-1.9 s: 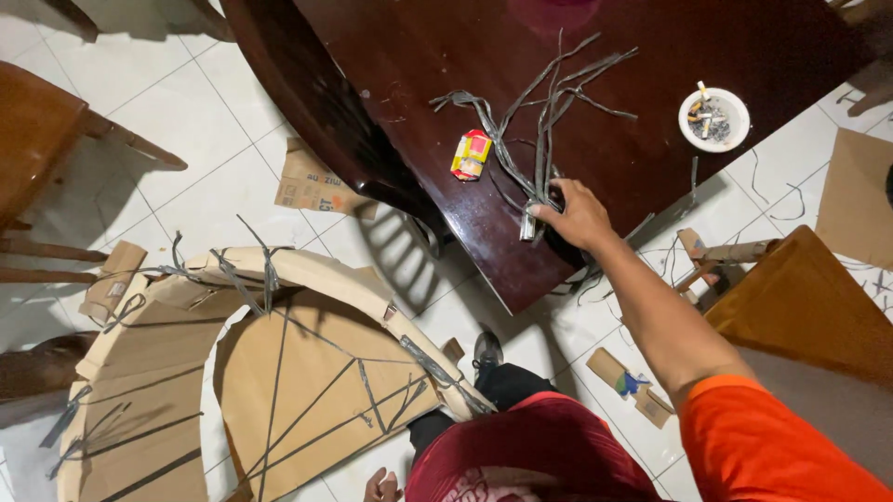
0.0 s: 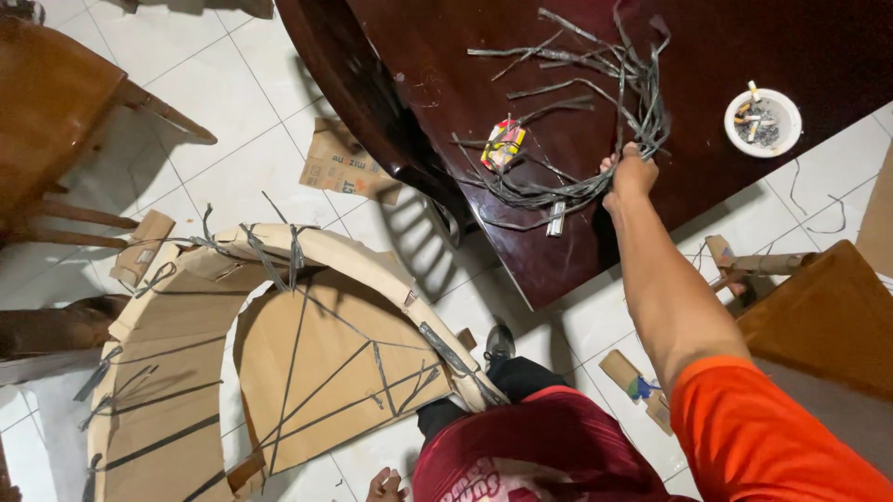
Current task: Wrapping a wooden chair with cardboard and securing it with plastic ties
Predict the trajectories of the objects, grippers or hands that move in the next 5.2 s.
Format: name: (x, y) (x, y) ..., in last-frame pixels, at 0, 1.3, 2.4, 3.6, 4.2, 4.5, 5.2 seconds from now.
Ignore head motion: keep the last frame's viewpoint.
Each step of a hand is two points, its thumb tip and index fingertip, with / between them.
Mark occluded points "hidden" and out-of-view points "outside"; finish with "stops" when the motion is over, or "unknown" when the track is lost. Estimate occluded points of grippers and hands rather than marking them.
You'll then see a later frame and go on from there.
bundle of gray plastic ties: (607, 139) (576, 136) (574, 143) stops
single gray plastic tie: hidden (627, 141) (757, 62) hidden (681, 214) (519, 260) (411, 356)
left hand: (394, 470)/(388, 467) (398, 459)/(394, 457) (399, 450)/(396, 446) (356, 416)/(353, 406) (438, 379)/(424, 347) (486, 358)/(492, 355) (329, 352)/(343, 337)
right hand: (629, 146)/(626, 151) (578, 173)/(581, 173) outside/(874, 38) unknown

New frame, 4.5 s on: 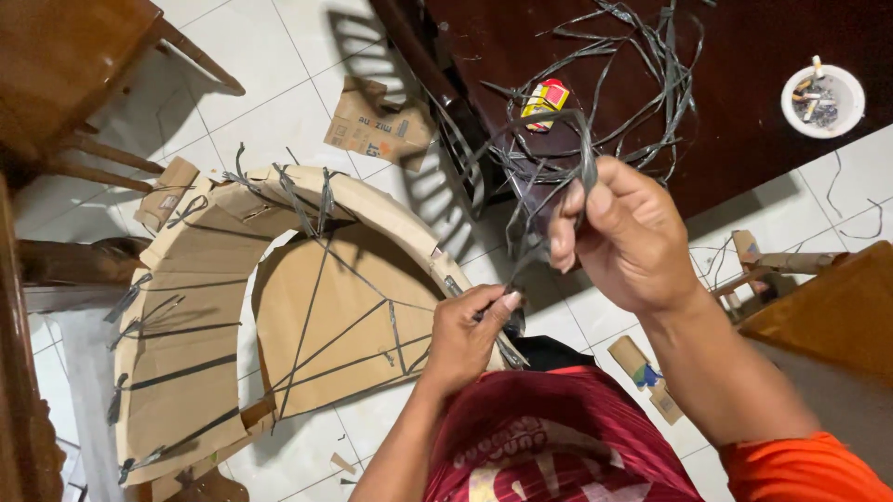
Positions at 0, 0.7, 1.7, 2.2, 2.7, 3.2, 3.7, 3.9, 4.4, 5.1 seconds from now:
single gray plastic tie: (565, 195) (436, 298) (405, 312) (376, 368) (377, 369) (353, 390) (343, 429) (366, 451) (308, 465) (306, 455)
left hand: (515, 300)/(520, 299) (355, 286)/(369, 274) (222, 321)/(239, 310) (178, 356)/(199, 353) (347, 406)/(357, 418) (294, 443)/(300, 459) (280, 499)/outside (267, 490)/(278, 459) (282, 478)/(304, 458) (238, 466)/(258, 461)
right hand: (595, 198)/(573, 207) (500, 302)/(498, 320) (611, 306)/(605, 320) (565, 337)/(568, 330) (360, 377)/(351, 382) (421, 320)/(420, 330) (394, 314)/(403, 325) (368, 359)/(378, 372) (339, 469)/(352, 484) (360, 441)/(358, 449)

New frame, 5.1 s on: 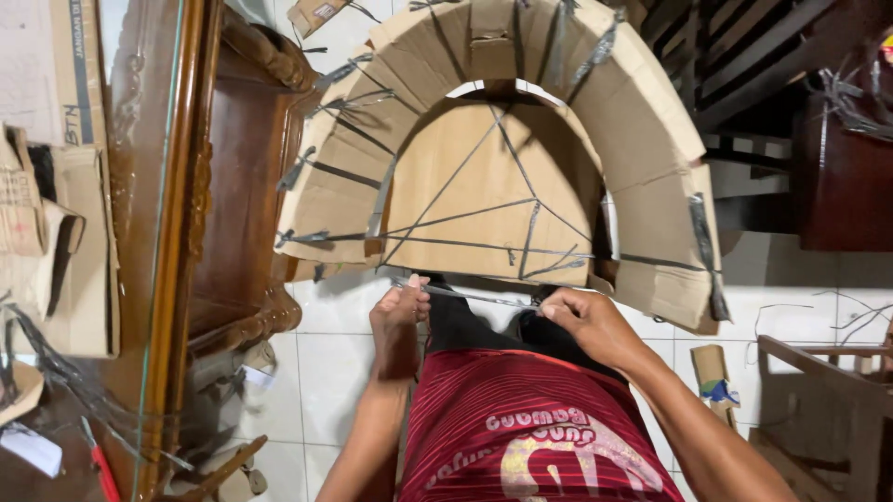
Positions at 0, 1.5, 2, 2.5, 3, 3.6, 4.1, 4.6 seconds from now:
single gray plastic tie: (481, 297) (385, 243) (320, 208) (344, 215) (347, 213) (304, 189) (283, 188) (272, 197)
left hand: (413, 278)/(426, 283) (367, 243)/(369, 220) (238, 190)/(250, 191) (261, 196)/(275, 197) (256, 203)/(267, 205) (219, 178)/(233, 179) (217, 186)/(228, 195) (280, 225)/(295, 227)
right hand: (545, 308)/(539, 314) (391, 247)/(395, 253) (403, 229)/(403, 241) (424, 229)/(419, 238) (426, 229)/(420, 237) (382, 233)/(379, 240) (353, 222)/(356, 231) (246, 189)/(256, 196)

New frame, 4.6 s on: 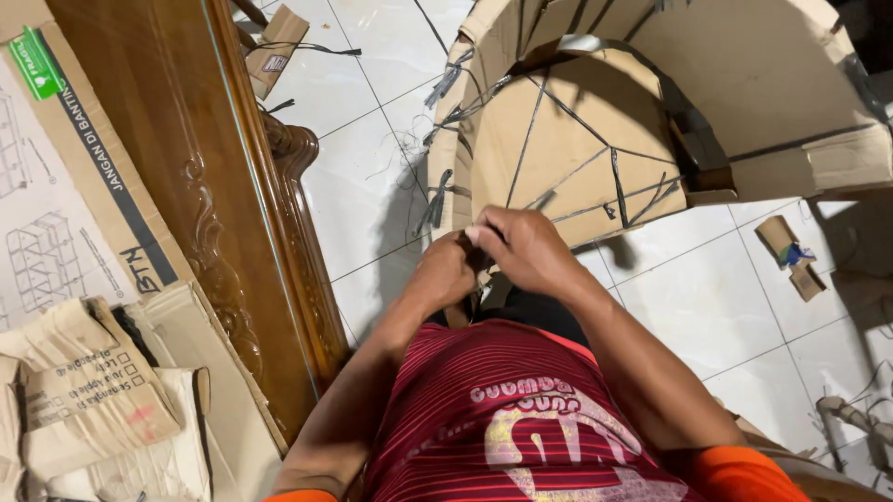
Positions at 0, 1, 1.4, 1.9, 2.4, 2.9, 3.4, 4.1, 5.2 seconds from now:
single gray plastic tie: (467, 237) (450, 223) (446, 237) (449, 248) (447, 243) (437, 237) (442, 234) (452, 232) (465, 211)
left hand: (469, 266)/(474, 263) (464, 224)/(463, 249) (451, 228)/(447, 220) (435, 260)/(443, 252) (432, 261)/(430, 265) (364, 256)/(347, 238) (403, 233)/(416, 237) (406, 224)/(422, 240) (455, 226)/(446, 244)
right hand: (474, 233)/(478, 238) (466, 251)/(462, 213) (461, 250)/(458, 238) (460, 250)/(463, 254) (460, 246)/(464, 245) (500, 233)/(502, 238) (499, 230)/(500, 240) (504, 224)/(501, 232) (503, 196)/(508, 162)

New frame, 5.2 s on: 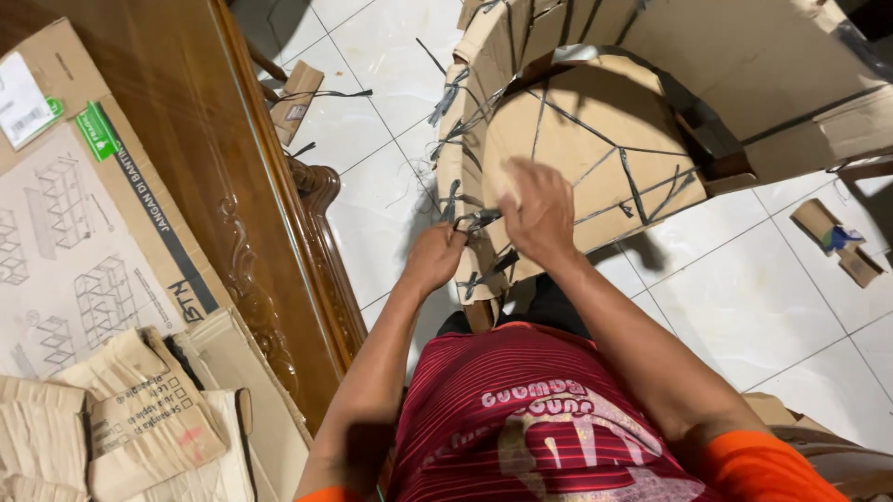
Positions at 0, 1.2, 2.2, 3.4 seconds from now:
single gray plastic tie: (474, 220) (458, 219) (461, 246) (476, 232)
left hand: (464, 233)/(459, 253) (461, 225)/(450, 219) (456, 256)/(455, 244) (430, 326)/(432, 327)
right hand: (505, 198)/(506, 166) (463, 233)/(467, 216) (462, 244)/(464, 244) (633, 302)/(633, 316)

